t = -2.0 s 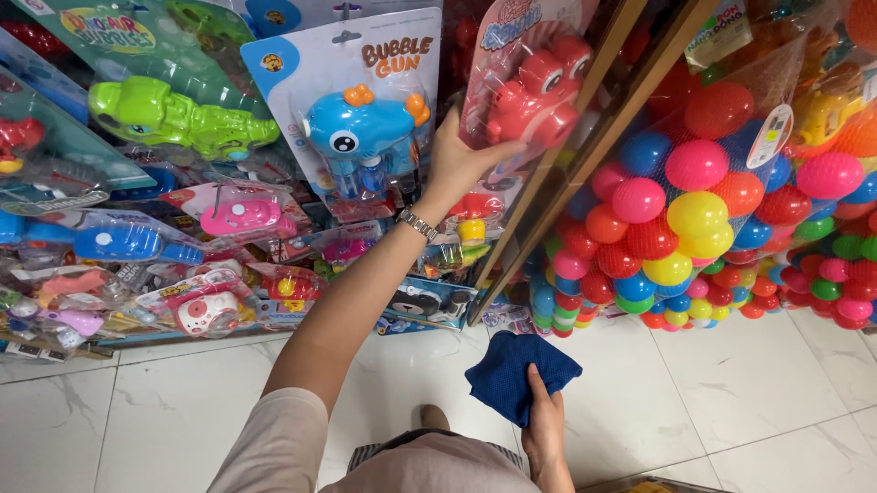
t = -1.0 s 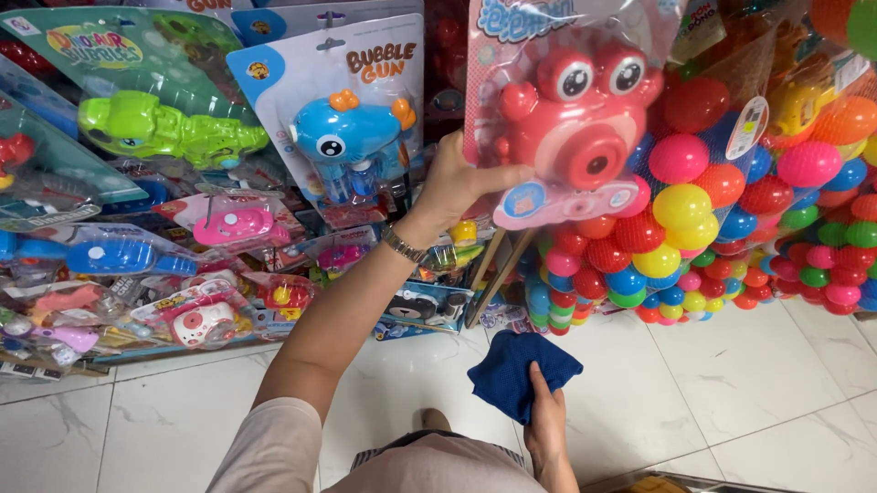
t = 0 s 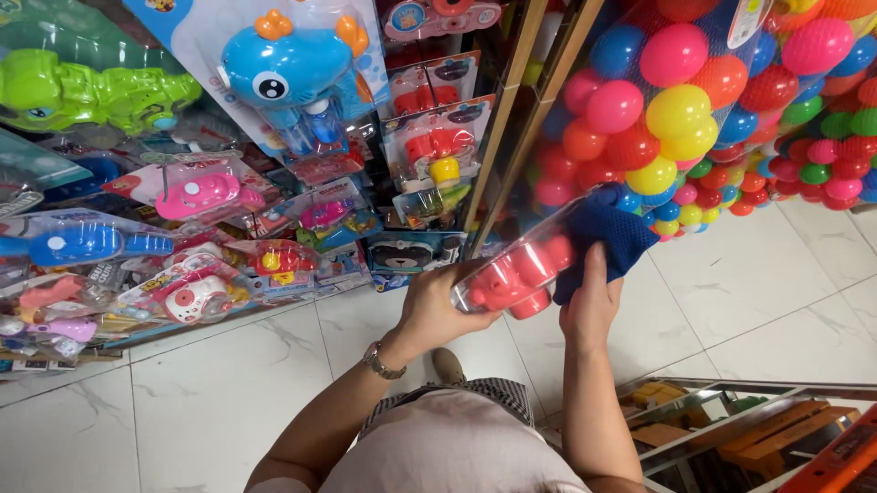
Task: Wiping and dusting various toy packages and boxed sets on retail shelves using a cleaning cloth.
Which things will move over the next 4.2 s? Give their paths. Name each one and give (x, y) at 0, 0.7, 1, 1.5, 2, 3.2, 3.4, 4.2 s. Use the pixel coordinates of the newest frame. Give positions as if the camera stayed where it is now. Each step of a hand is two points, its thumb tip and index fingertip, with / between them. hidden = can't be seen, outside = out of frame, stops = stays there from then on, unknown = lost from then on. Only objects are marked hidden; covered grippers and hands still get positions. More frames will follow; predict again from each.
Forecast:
blue cleaning cloth: (610, 236) (548, 219) (475, 265) (589, 251) (621, 236) (608, 261) stops
red crab bubble camera package: (521, 267) (492, 263) (534, 208) (491, 258) (510, 274) outside outside outside
left hand: (497, 313)/(489, 262) (489, 316)/(466, 257) (477, 314)/(465, 283) (472, 318)/(457, 271) (485, 331)/(480, 274) (474, 69)/(460, 8) (474, 59)/(464, 1) (471, 54)/(458, 7)
right hand: (591, 250)/(594, 225) (537, 255)/(536, 223) (465, 313)/(458, 274) (566, 271)/(569, 241) (596, 259)/(600, 226) (635, 253)/(621, 240) (637, 253)/(623, 240) (633, 259)/(616, 248)

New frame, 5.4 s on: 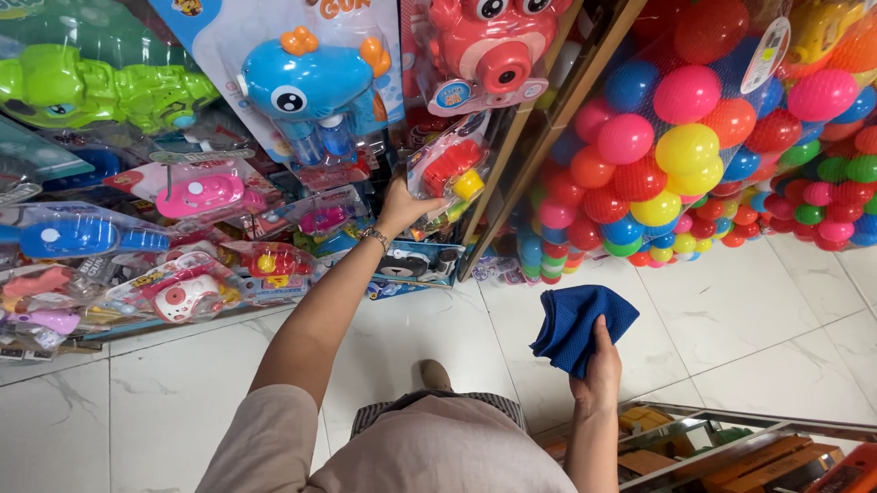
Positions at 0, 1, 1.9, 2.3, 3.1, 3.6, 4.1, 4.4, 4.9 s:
blue cleaning cloth: (581, 325) (573, 262) (552, 261) (578, 284) (486, 263) (553, 275) (449, 323) (548, 290) (560, 322)
red bull bubble camera package: (452, 167) (491, 256) (466, 264) (440, 230) (459, 296) (441, 231) (442, 231) (443, 263) (461, 192)
left hand: (444, 202)/(429, 167) (476, 288)/(472, 245) (448, 306)/(445, 257) (428, 273)/(420, 230) (465, 321)/(455, 279) (434, 279)/(420, 235) (446, 284)/(438, 258) (451, 300)/(444, 264) (452, 220)/(451, 193)
right hand: (604, 319)/(588, 310) (561, 290)/(562, 268) (550, 274)/(539, 263) (597, 284)/(587, 271) (487, 283)/(482, 255) (526, 295)/(533, 272) (445, 348)/(440, 327) (537, 303)/(537, 295) (580, 320)/(570, 311)

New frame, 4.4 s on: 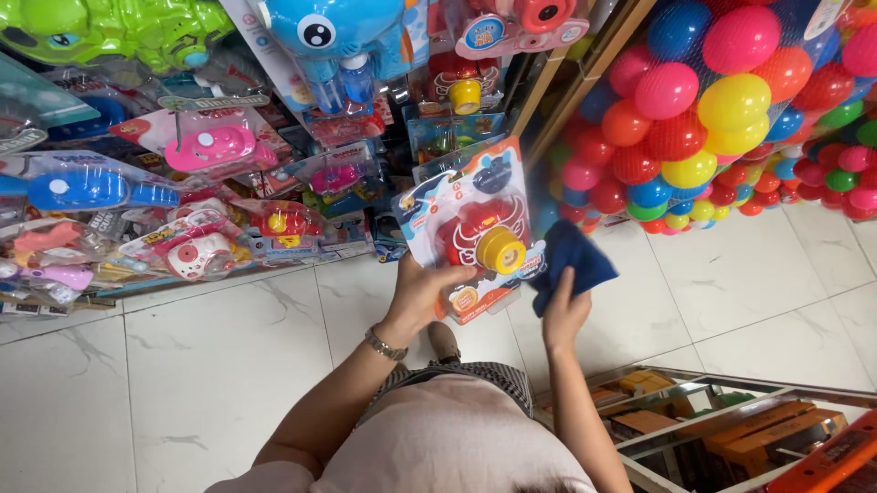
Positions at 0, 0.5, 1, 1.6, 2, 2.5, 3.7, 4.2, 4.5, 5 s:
blue cleaning cloth: (570, 263) (580, 296) (578, 300) (567, 287) (541, 260) (537, 265) (497, 196) (430, 219) (316, 330) (388, 226)
red bull bubble camera package: (477, 230) (492, 155) (479, 142) (496, 120) stops
green dinosaur bubble gun package: (112, 27) (112, 27) (112, 27) (112, 27) (112, 27) (185, 17) (312, 226) (323, 292) (387, 229) (246, 291)
left hand: (474, 270)/(466, 233) (475, 187)/(473, 157) (458, 172)/(459, 143) (420, 160)/(396, 138) (223, 105)/(112, 91) (230, 68)/(120, 7) (366, 268)/(237, 244) (375, 299)/(254, 292) (394, 313)/(315, 288) (300, 313)/(199, 310)
right hand: (559, 275)/(558, 268) (601, 294)/(591, 285) (601, 298)/(592, 289) (588, 281)/(577, 273) (562, 252)/(551, 245) (557, 255)/(547, 249) (495, 232)/(486, 194) (422, 244)/(411, 213) (355, 343)/(316, 315) (389, 258)/(377, 238)

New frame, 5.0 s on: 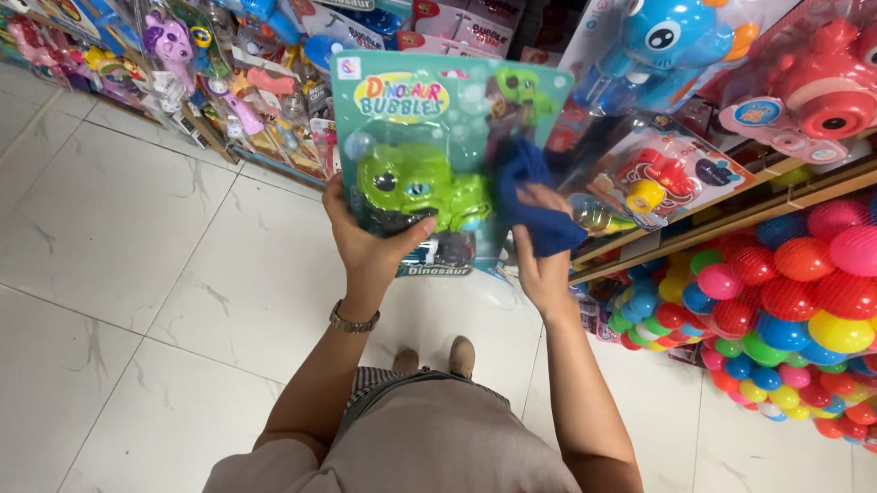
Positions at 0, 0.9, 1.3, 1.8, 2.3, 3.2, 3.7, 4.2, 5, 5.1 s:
blue cleaning cloth: (532, 199) (437, 223) (505, 195) (501, 262) (533, 266) (532, 242) (502, 238) (454, 266) (444, 287) (441, 283)
green dinosaur bubble gun package: (432, 167) (393, 144) (387, 151) (445, 86) outside outside (545, 1) stops
pink submarine bubble gun package: (449, 48) (449, 48) (449, 48) (449, 48) (449, 48) (449, 48) (449, 48) (437, 60) (416, 48) (420, 41)
left hand: (429, 220)/(358, 171) (385, 185)/(351, 179) (395, 200)/(342, 179) (428, 132)/(365, 67) (495, 0)/outside (515, 31)/outside (436, 111)/(411, 83) (444, 121)/(400, 60) (436, 124)/(417, 79) (441, 121)/(408, 73)
right hand: (514, 225)/(517, 202) (431, 275)/(410, 241) (480, 243)/(487, 199) (512, 275)/(510, 256) (542, 269)/(537, 257) (543, 242)/(537, 232) (514, 235)/(508, 229) (465, 267)/(464, 257) (458, 289)/(459, 281) (454, 286)/(454, 278)

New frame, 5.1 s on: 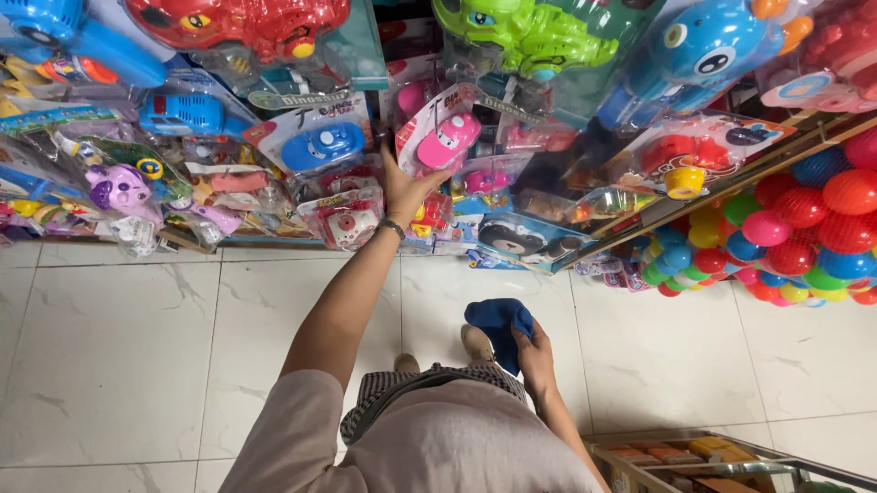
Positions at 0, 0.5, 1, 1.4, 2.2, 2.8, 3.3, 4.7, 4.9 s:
blue cleaning cloth: (500, 327) (500, 337) (492, 240) (490, 213) (483, 243) (497, 288) (543, 306) stops
pink submarine bubble gun package: (441, 137) (444, 180) (431, 256) (403, 261) (385, 207) (399, 226) (418, 199) (452, 142) (447, 145)
left hand: (445, 173)/(393, 136) (431, 200)/(418, 168) (447, 276)/(427, 238) (429, 292)/(397, 248) (413, 254)/(385, 218) (410, 270)/(387, 225) (427, 218)/(413, 188) (434, 186)/(399, 162) (389, 195)/(357, 186)
right hand: (515, 327)/(510, 317) (517, 337)/(513, 327) (498, 294)/(495, 260) (480, 247)/(480, 214) (450, 282)/(455, 249) (490, 296)/(491, 277) (552, 306)/(547, 293) (563, 307)/(556, 298) (561, 302)/(553, 294)

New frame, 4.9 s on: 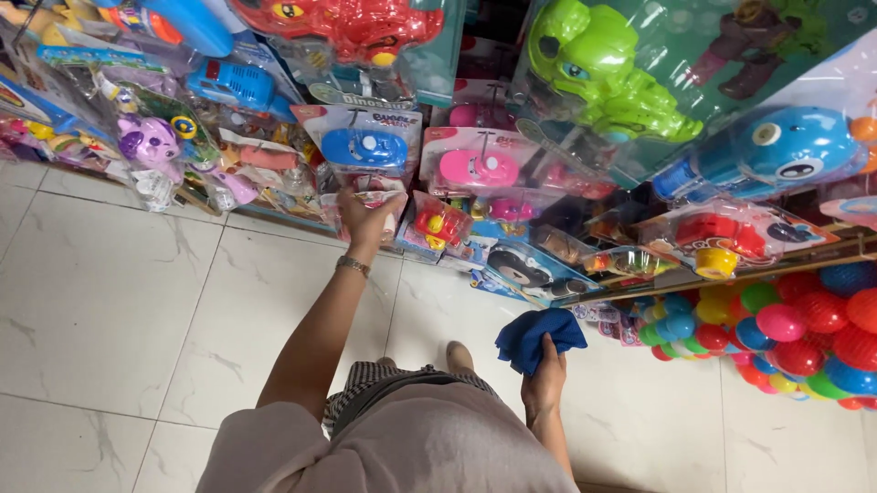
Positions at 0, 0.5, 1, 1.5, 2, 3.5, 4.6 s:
blue cleaning cloth: (537, 337) (516, 328) (497, 336) (497, 335) (346, 295) (408, 307) (476, 275)
blue submarine bubble gun package: (362, 147) (355, 150) (348, 159) (337, 248) (375, 288) (294, 279) (313, 295)
left hand: (402, 195)/(372, 180) (359, 177)/(320, 126) (367, 180)/(344, 146) (352, 253)/(344, 212) (371, 322)/(346, 274) (375, 283)/(359, 248) (356, 296)/(349, 253)
right hand: (549, 338)/(543, 328) (527, 327)/(522, 318) (507, 335)/(500, 329) (510, 330)/(502, 318) (363, 333)/(345, 288) (397, 333)/(397, 300) (477, 274)/(472, 278)

